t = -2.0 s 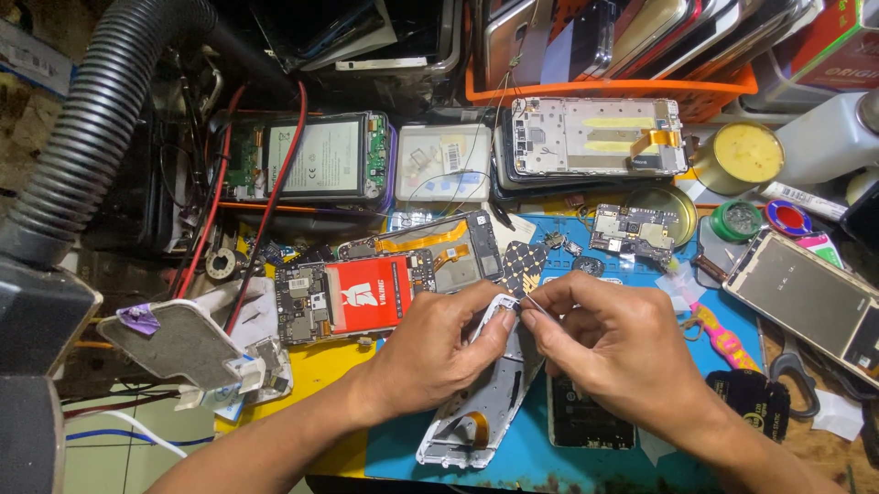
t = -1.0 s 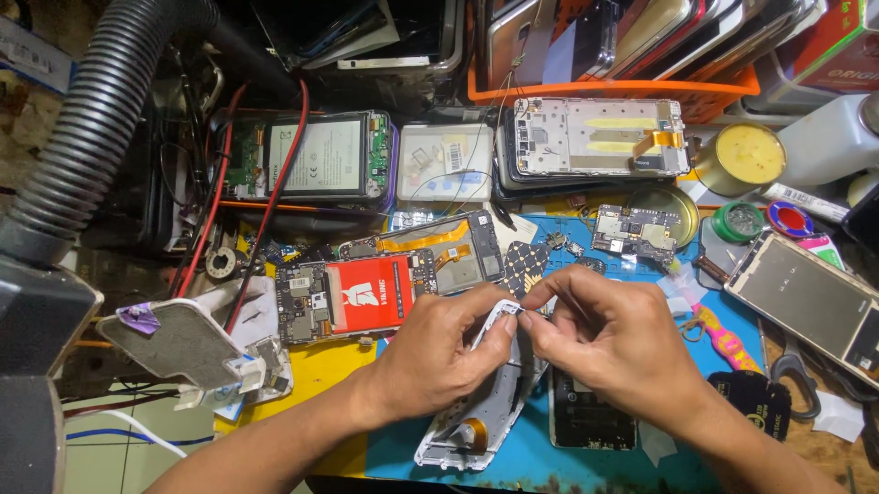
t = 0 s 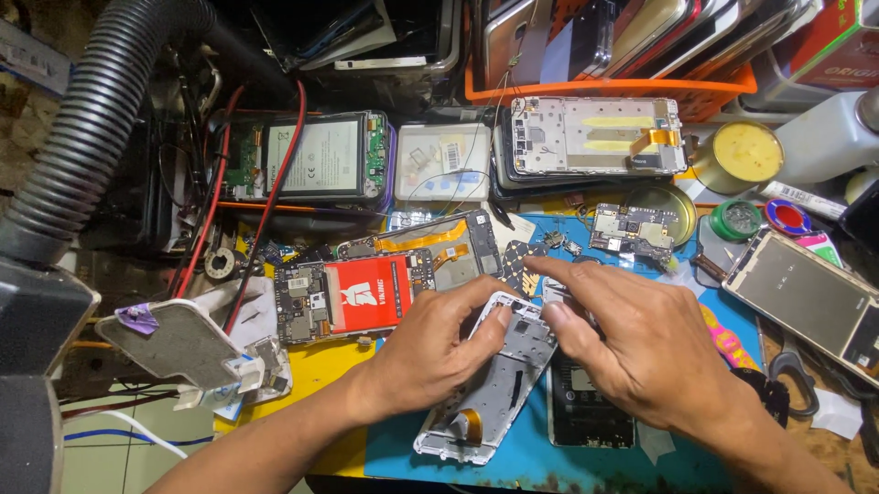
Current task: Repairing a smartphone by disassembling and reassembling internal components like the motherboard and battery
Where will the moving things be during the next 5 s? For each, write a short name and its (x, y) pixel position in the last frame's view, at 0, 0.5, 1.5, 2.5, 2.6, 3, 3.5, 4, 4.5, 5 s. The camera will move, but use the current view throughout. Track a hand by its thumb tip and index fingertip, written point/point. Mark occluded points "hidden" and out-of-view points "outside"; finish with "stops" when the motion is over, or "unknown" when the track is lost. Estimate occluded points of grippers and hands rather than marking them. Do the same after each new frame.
metal tweezers: (554, 306) (532, 309) (531, 309) (528, 308) (528, 309) (528, 309) (528, 309) (524, 314) (535, 309) (536, 318)
left hand: (510, 312)/(518, 310) (505, 307)/(516, 312) (507, 312)/(497, 329) (503, 311)/(491, 328) (503, 309)/(495, 326) (504, 311)/(494, 327) (505, 310)/(499, 327) stops
right hand: (552, 313)/(529, 263) (541, 317)/(530, 297) (533, 317)/(528, 296) (529, 323)/(518, 299) (529, 323)/(518, 299) (530, 322)/(517, 301) (530, 322)/(521, 303) (525, 325)/(514, 302) (533, 317)/(520, 296) (529, 324)/(520, 306)

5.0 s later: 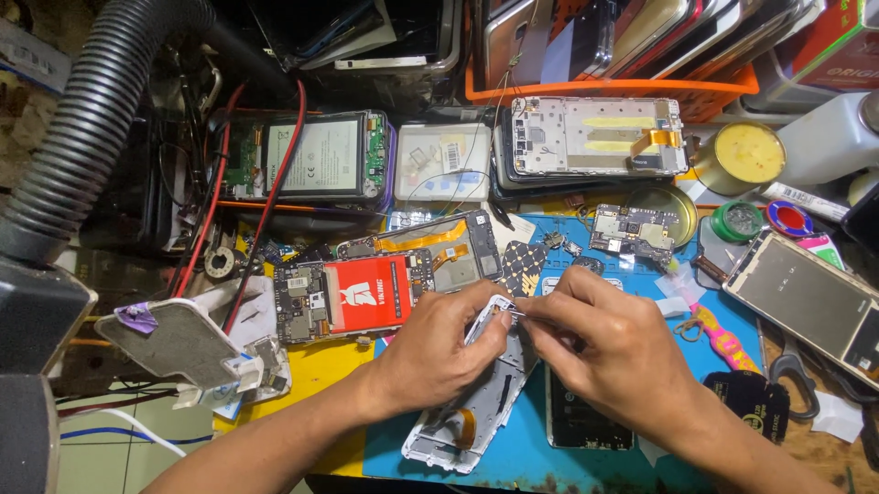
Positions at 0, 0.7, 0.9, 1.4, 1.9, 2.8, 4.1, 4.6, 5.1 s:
white phone screen assembly with orange flex cable: (474, 386) (483, 367) (475, 338) (468, 323) (469, 327) (477, 330) (479, 312) (479, 298) (515, 284)
opened white phone with black battery: (577, 402) (577, 402) (577, 402) (598, 383) (705, 371) (825, 325) (718, 357) (614, 341) (625, 359)
metal tweezers: (536, 320) (640, 253) hidden hidden hidden hidden hidden hidden hidden
left hand: (506, 314)/(502, 327) (499, 299)/(501, 306) (468, 264)/(478, 273) (451, 247)/(465, 239) (458, 246)/(469, 241) (468, 255)/(482, 249) (448, 239)/(458, 226) (430, 228)/(438, 210) (404, 212)/(454, 205)
right hand: (529, 326)/(520, 307) (613, 255)/(606, 247) (559, 311)/(612, 275) (553, 380)/(591, 313) (697, 363)/(689, 282) (870, 322)/(748, 229) (706, 354)/(673, 266) (579, 357)/(603, 297) (605, 346)/(592, 315)

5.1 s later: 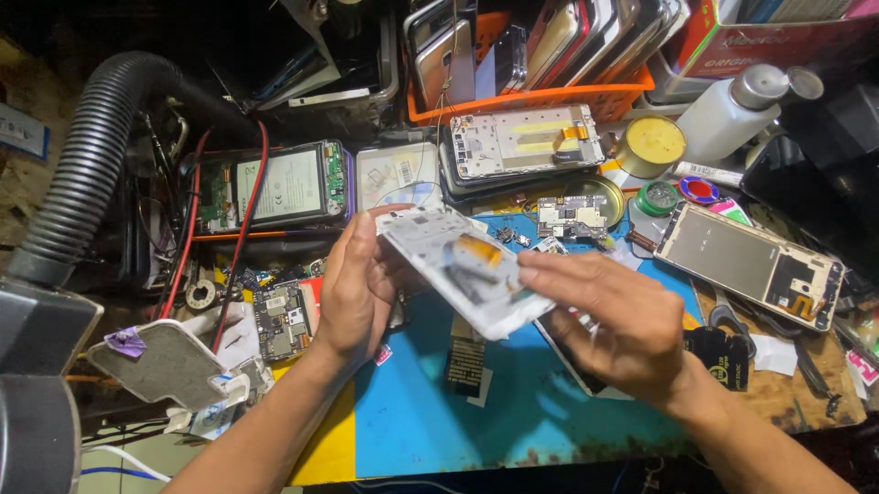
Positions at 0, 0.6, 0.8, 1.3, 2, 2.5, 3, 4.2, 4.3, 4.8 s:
white phone screen assembly with orange flex cable: (464, 268) (507, 230) (506, 231) (507, 240) (516, 238) (521, 238) (518, 260) (440, 334) stops
metal tweezers: hidden hidden hidden (625, 290) (628, 303) (618, 314) (668, 308) (551, 242) stops
left hand: (361, 220)/(407, 211) (417, 240)/(425, 254) (416, 238)/(427, 252) (416, 239)/(426, 255) (417, 239)/(427, 264) (432, 267)/(429, 276) (410, 250)/(439, 222) (441, 279)/(459, 236) stops
right hand: (545, 307)/(529, 281) (605, 234)/(575, 229) (604, 235)/(572, 224) (616, 251)/(583, 241) (618, 225)/(590, 235) (608, 228)/(629, 259) (618, 318)/(603, 281) (546, 265)/(541, 247) (542, 268)/(543, 252) (541, 273)/(540, 240)

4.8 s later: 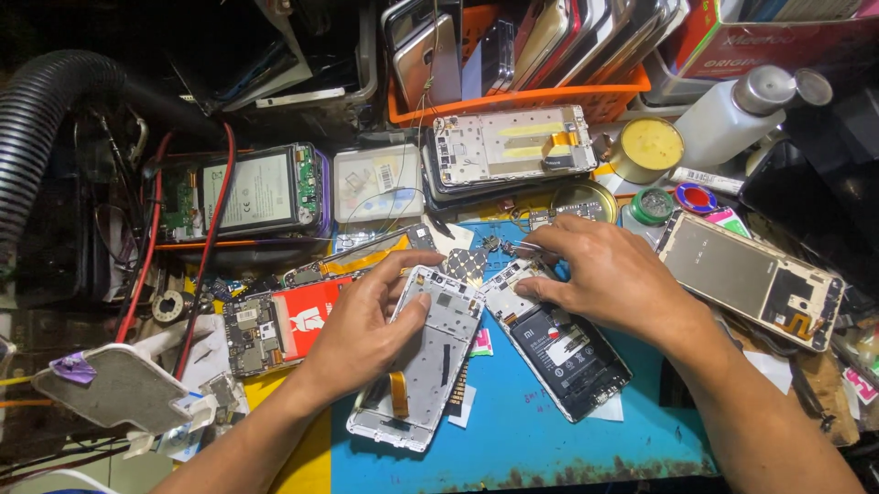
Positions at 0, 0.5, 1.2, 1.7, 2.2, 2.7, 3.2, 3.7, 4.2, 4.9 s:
white phone screen assembly with orange flex cable: (418, 358) (426, 406) (436, 422) (434, 419) (435, 415) (438, 371) (434, 368) (402, 351) (412, 373) (416, 373)
metal tweezers: (541, 248) (536, 259) (532, 260) (530, 261) (511, 267) (514, 294) (507, 291) (504, 292) (498, 293) (493, 304)
left hand: (426, 298)/(444, 252) (455, 345)/(486, 300) (472, 366)/(499, 296) (469, 362)/(495, 294) (470, 357)/(496, 299) (443, 309)/(459, 283) (440, 303)/(453, 278) (405, 291)/(423, 262) (431, 305)/(445, 290) (439, 313)/(450, 296)
right hand: (528, 286)/(529, 250) (531, 277)/(531, 255) (536, 265)/(538, 277) (520, 270)/(525, 260) (519, 271)/(509, 263) (508, 314)/(491, 292) (507, 306)/(491, 288) (508, 307)/(492, 290) (492, 301)/(492, 286) (479, 306)/(482, 299)

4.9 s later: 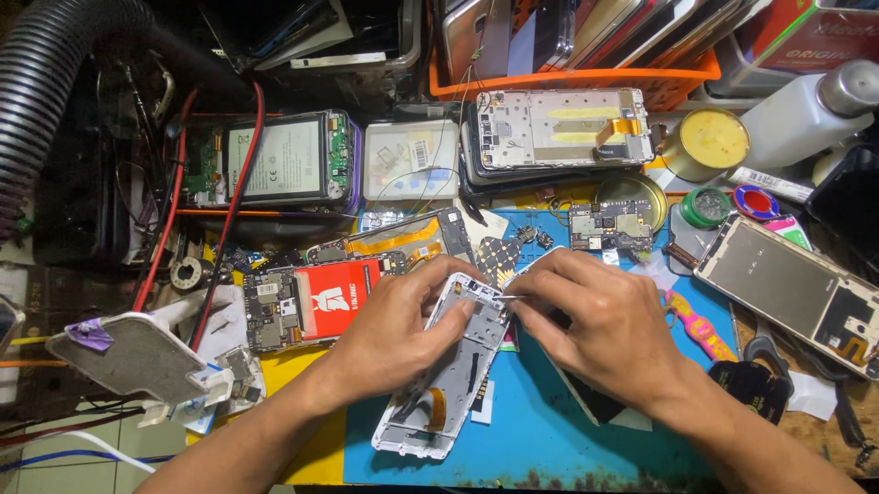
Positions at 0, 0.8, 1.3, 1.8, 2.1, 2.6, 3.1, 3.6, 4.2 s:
white phone screen assembly with orange flex cable: (442, 365) (444, 357) (439, 357) (418, 346) (427, 356) (432, 380) (433, 368) (440, 368) (443, 367)
metal tweezers: (529, 299) (539, 284) (554, 265) (537, 297) (540, 293) (528, 344) (553, 307) (551, 311) (547, 295)
left hand: (470, 304)/(482, 287) (468, 291)/(481, 274) (461, 286)/(475, 270) (442, 286)/(453, 258) (450, 291)/(466, 273) (464, 306)/(480, 286) (461, 298)/(476, 283) (469, 302)/(480, 283) (471, 301)/(481, 284)
right hand: (513, 301)/(517, 293) (513, 292)/(512, 280) (533, 274)/(524, 252) (526, 300)/(517, 291) (536, 298)/(530, 285) (502, 310)/(482, 297) (518, 291)/(519, 279) (506, 307)/(503, 293) (505, 298)/(504, 289)

